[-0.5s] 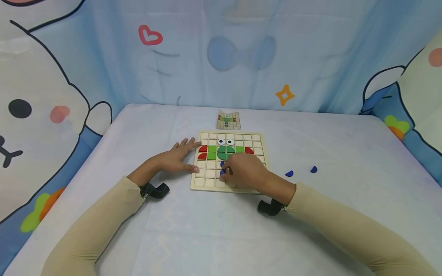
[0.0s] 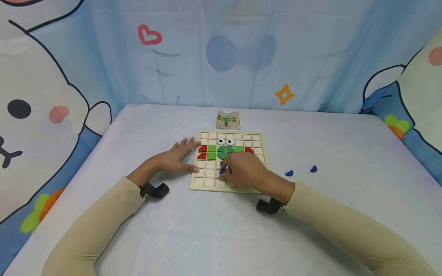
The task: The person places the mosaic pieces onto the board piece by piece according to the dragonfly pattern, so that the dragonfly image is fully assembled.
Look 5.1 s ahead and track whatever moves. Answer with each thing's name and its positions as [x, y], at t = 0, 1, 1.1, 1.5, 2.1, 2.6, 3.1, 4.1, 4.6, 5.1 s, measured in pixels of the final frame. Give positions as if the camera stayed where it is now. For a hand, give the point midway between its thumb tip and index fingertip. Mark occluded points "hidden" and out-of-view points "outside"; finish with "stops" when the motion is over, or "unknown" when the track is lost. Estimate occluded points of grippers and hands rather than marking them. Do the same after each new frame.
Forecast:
blue semicircle mosaic piece: [289, 173] [289, 173] [289, 173] [289, 173] [289, 172] [288, 171] [281, 163] [282, 162] [255, 162] [232, 163]
right hand: [232, 173] [238, 174] [241, 174] [287, 174] [301, 174] [297, 174] [296, 170] [290, 164] [263, 165] [242, 166]

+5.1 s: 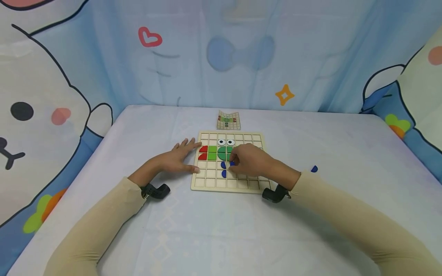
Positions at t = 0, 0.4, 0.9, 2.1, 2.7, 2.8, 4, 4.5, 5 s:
blue semicircle mosaic piece: [314, 169] [314, 169] [314, 169] hidden [315, 168] [314, 168] [308, 167] [277, 166] [242, 169]
right hand: [242, 166] [240, 165] [239, 166] [289, 167] [325, 170] [324, 170] [314, 171] [286, 170] [252, 172]

